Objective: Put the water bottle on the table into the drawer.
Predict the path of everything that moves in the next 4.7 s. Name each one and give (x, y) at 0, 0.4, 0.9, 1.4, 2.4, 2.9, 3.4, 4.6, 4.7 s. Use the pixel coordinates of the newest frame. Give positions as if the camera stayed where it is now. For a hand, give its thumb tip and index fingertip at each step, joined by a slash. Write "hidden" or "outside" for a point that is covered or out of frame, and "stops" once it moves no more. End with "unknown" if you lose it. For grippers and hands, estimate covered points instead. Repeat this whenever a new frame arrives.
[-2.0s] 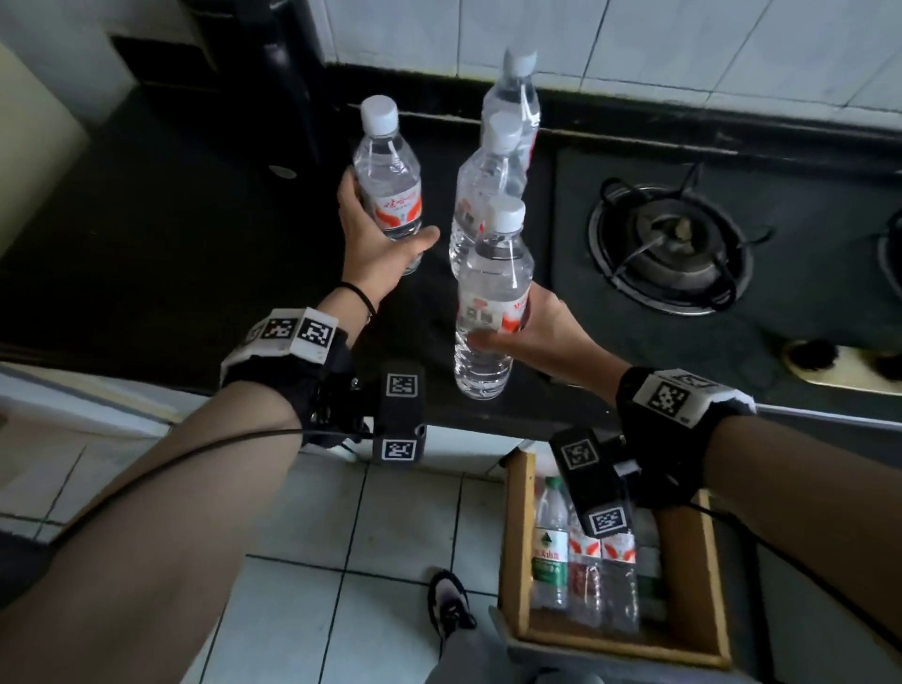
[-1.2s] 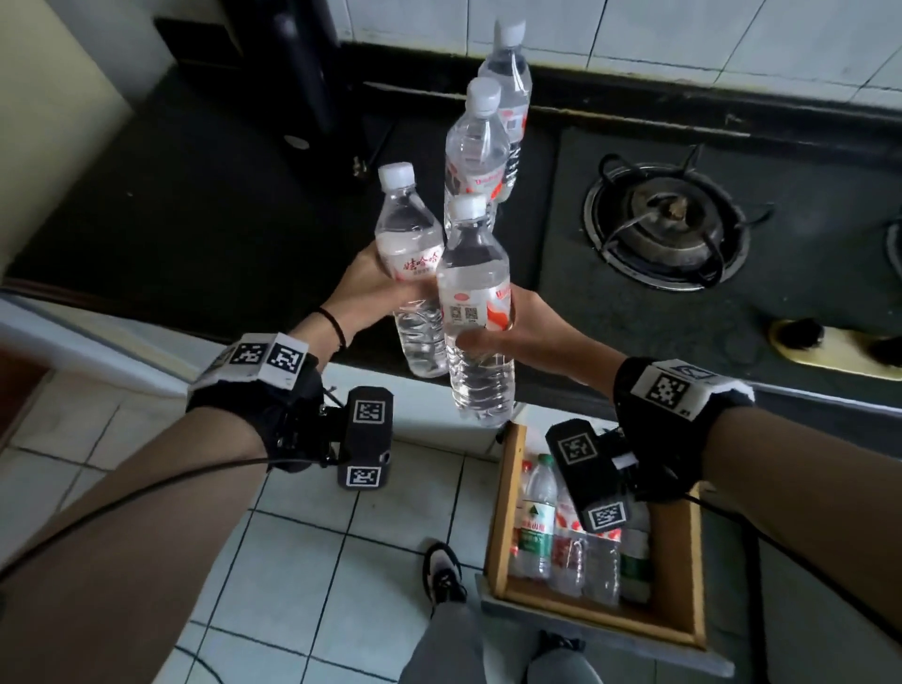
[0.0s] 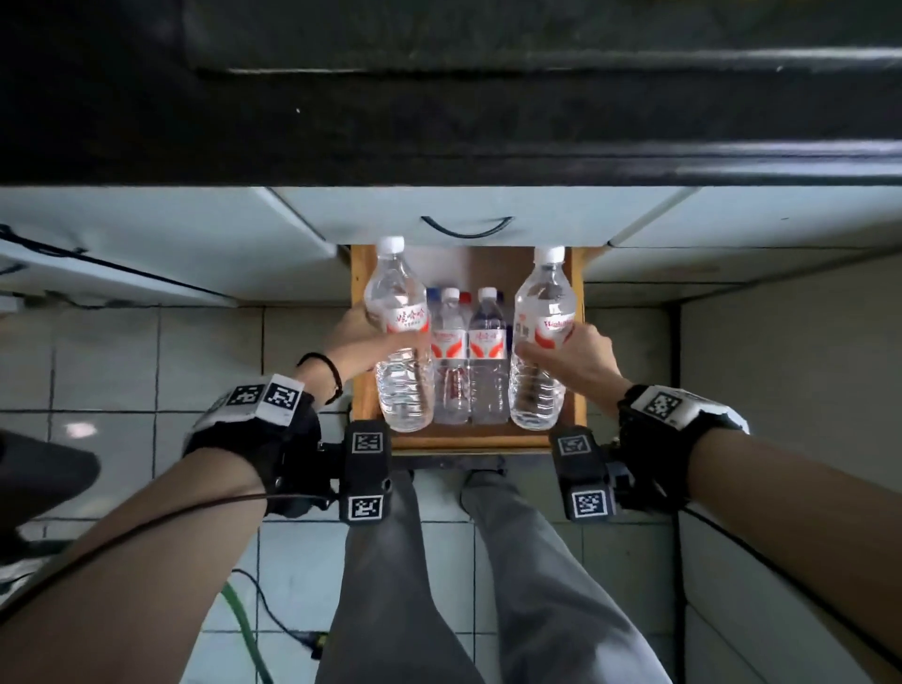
clear water bottle with red and white label: (400, 336) (417, 335) (423, 354) (426, 351) (434, 359) stops
clear water bottle with red and white label: (543, 338) (532, 350) (522, 349) stops
left hand: (443, 338)/(415, 315) (450, 339)/(429, 325) (450, 357)/(425, 357) (456, 347)/(415, 322) (350, 278)/(365, 290) outside outside outside outside
right hand: (513, 346)/(535, 358) (502, 348)/(530, 358) (510, 355)/(533, 346) (444, 357)/(441, 338) (378, 326)/(369, 316) (71, 21)/(93, 43) outside outside outside

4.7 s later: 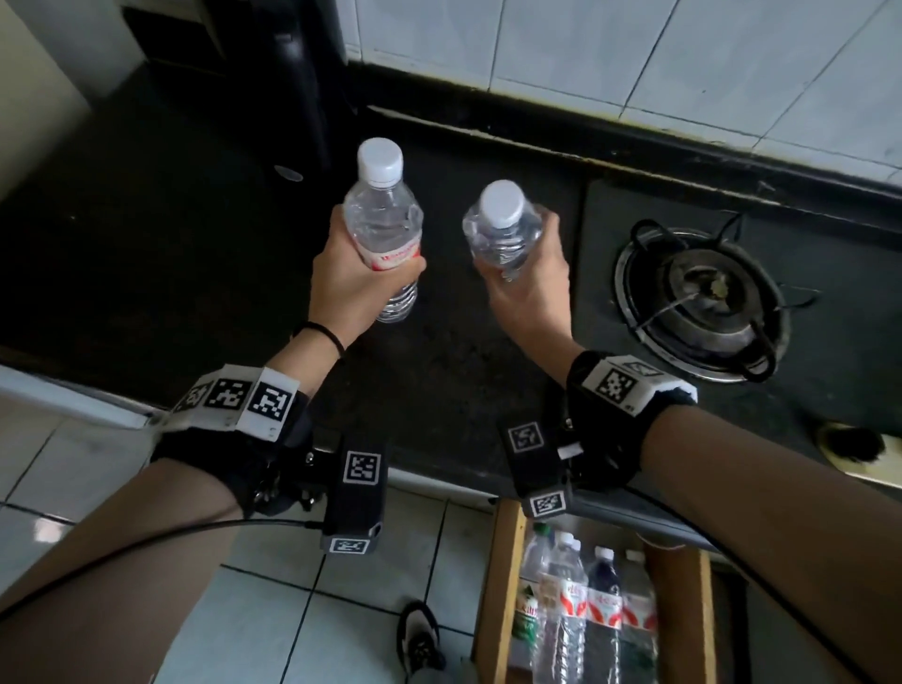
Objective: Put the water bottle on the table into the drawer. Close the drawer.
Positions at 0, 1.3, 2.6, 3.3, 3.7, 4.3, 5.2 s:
clear water bottle with red and white label: (562, 615) (562, 615) (611, 625) (611, 633) stops
clear water bottle with red and white label: (385, 237) (642, 663) (554, 584) (565, 593) (563, 611) (571, 623) (571, 623)
clear water bottle with red and white label: (503, 237) (714, 668) (711, 667) (659, 632) (641, 634) stops
left hand: (424, 264)/(376, 205) outside/(660, 635) (639, 628)/(582, 574) (633, 628)/(591, 571) (617, 622)/(585, 574) (555, 584)/(557, 568) outside
right hand: (481, 254)/(524, 213) outside/(713, 623) (715, 656)/(709, 625) (646, 623)/(666, 607) (630, 622)/(655, 608) (699, 639)/(691, 619) outside

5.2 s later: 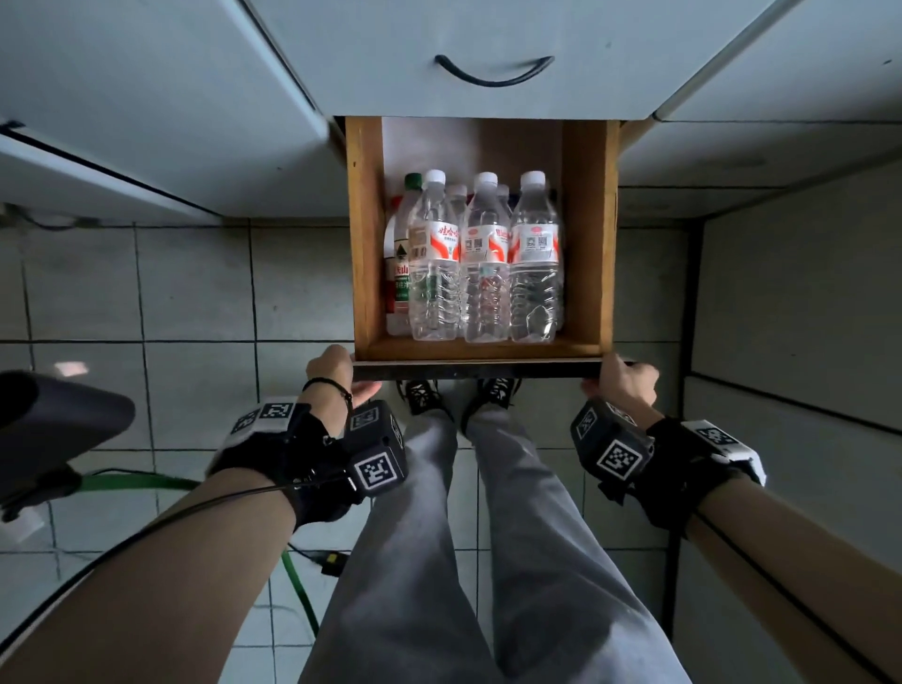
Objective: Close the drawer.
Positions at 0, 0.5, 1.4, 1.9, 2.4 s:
wooden drawer: (482, 247) (480, 247) (480, 196) (479, 155) (477, 150)
left hand: (345, 362)/(352, 360) (343, 353)/(351, 359) (333, 273)/(338, 276) (342, 176)/(342, 171) (356, 150)/(346, 109)
right hand: (607, 363)/(616, 372) (600, 362)/(597, 371) (589, 280)/(599, 287) (591, 194)/(606, 176) (574, 158)/(585, 117)

